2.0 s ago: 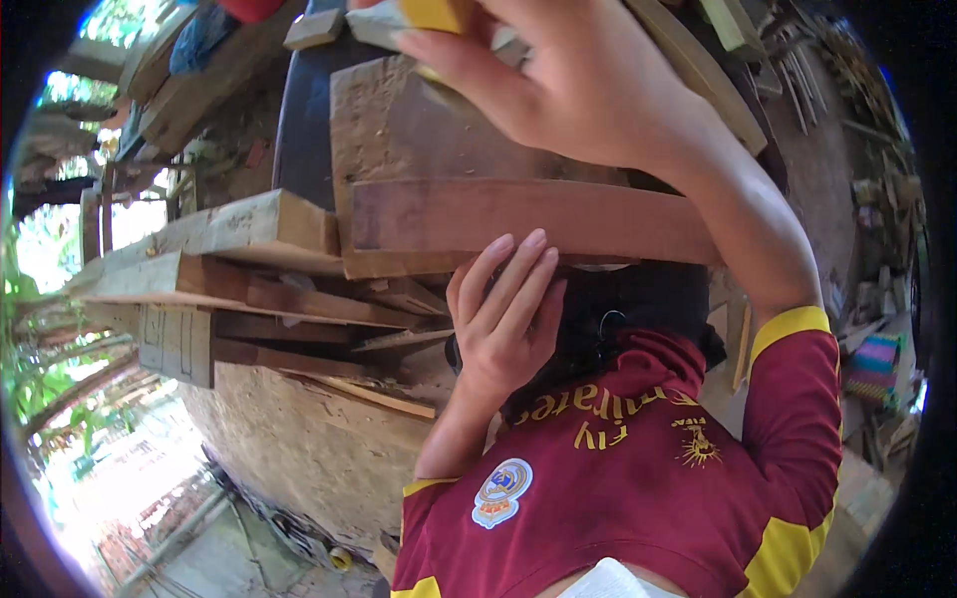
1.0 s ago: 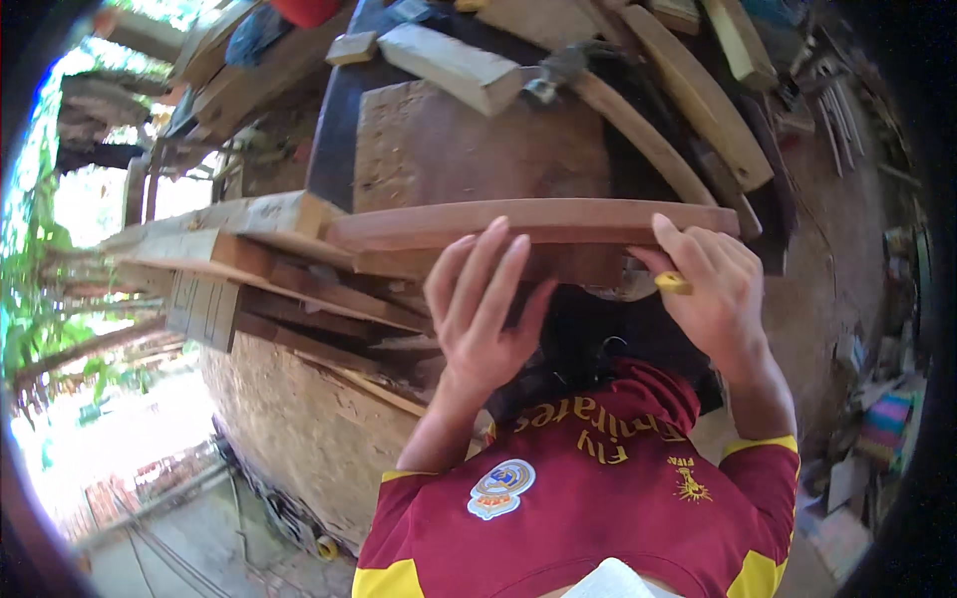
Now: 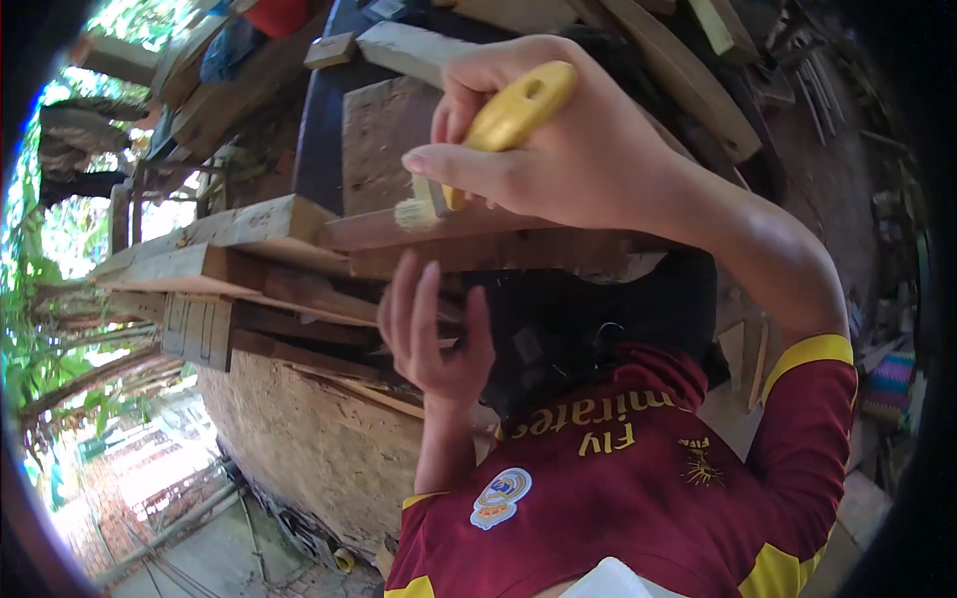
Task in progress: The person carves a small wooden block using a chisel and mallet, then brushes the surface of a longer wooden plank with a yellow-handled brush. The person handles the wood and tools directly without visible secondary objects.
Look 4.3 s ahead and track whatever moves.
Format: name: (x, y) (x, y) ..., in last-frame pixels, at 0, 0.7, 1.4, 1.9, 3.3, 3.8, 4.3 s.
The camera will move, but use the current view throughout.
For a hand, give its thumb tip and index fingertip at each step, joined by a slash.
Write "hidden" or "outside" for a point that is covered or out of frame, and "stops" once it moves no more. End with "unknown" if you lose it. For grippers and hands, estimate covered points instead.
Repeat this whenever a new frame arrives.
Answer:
long reddish wooden plank: (501, 221) (560, 200) (476, 225) (554, 204) (552, 223) (496, 237) (474, 260)
yellow-handled brush: (486, 138) (794, 179) (317, 137) (730, 179) (695, 183) (418, 164) (372, 188)
left hand: (470, 287)/(430, 262) (382, 248)/(324, 239) (373, 306)/(310, 302) (434, 252)/(378, 232) (495, 264)/(483, 249) (474, 289)/(453, 271) (424, 293)/(394, 279)
right hand: (437, 154)/(480, 141) (745, 161)/(783, 179) (296, 189)/(352, 153) (703, 168)/(731, 182) (628, 237)/(705, 197) (373, 235)/(443, 164) (297, 284)/(363, 208)

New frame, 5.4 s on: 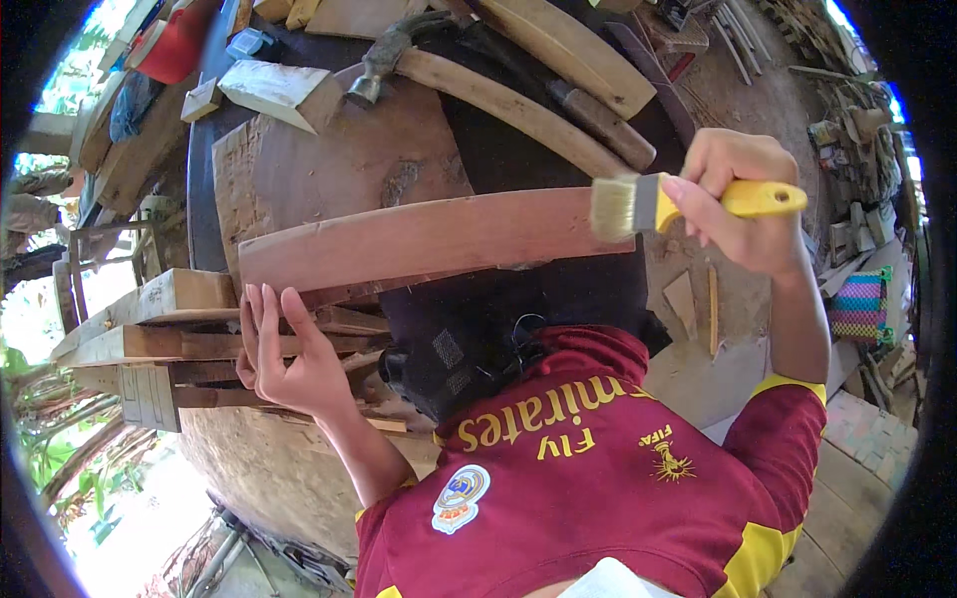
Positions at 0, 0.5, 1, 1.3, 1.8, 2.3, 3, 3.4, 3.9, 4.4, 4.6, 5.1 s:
long reddish wooden plank: (446, 236) (303, 257) (450, 235) (464, 230) (397, 225) (412, 233) (444, 225) (437, 226) (315, 266) (588, 206) (368, 283) (434, 239)
yellow-handled brush: (688, 202) (384, 240) (648, 172) (634, 186) (637, 144) (273, 345) (688, 236) (740, 224) (275, 218) (242, 282) (316, 262) (727, 184)
left hand: (289, 290)/(270, 286) (288, 281)/(263, 286) (286, 274)/(236, 256) (286, 273)/(231, 256) (292, 282)/(223, 266) (292, 288)/(247, 268) (272, 292)/(236, 272) (277, 286)/(240, 268) (290, 281)/(242, 269) (286, 293)/(257, 280) (288, 288)/(248, 272) (280, 289)/(248, 278)
right hand: (674, 186)/(718, 210) (375, 258)/(412, 249) (607, 234)/(643, 206) (591, 262)/(638, 237) (596, 210)/(629, 206) (352, 399)/(294, 372) (736, 281)/(706, 251) (767, 238)/(747, 237) (250, 266)/(291, 257) (194, 334)/(234, 313) (276, 253)/(318, 256) (784, 145)/(750, 173)

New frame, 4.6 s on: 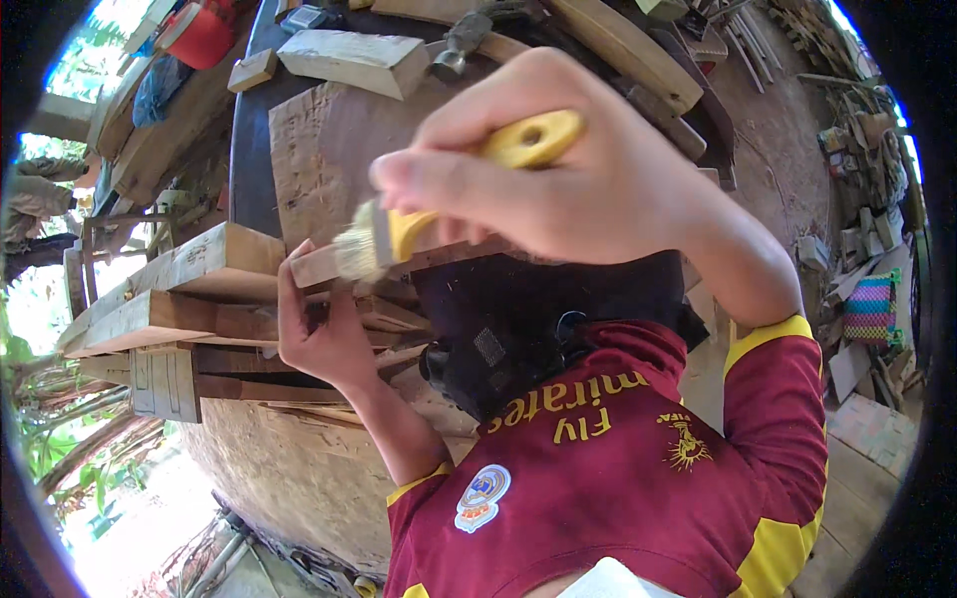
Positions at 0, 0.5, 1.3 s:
long reddish wooden plank: (456, 250) (497, 222) (523, 223)
yellow-handled brush: (441, 202) (769, 173) (674, 260)
left hand: (345, 264)/(302, 244) (336, 266)/(301, 250) (384, 297)/(322, 257)
right hand: (407, 181)/(432, 202) (813, 139)/(786, 164) (676, 209)/(655, 208)

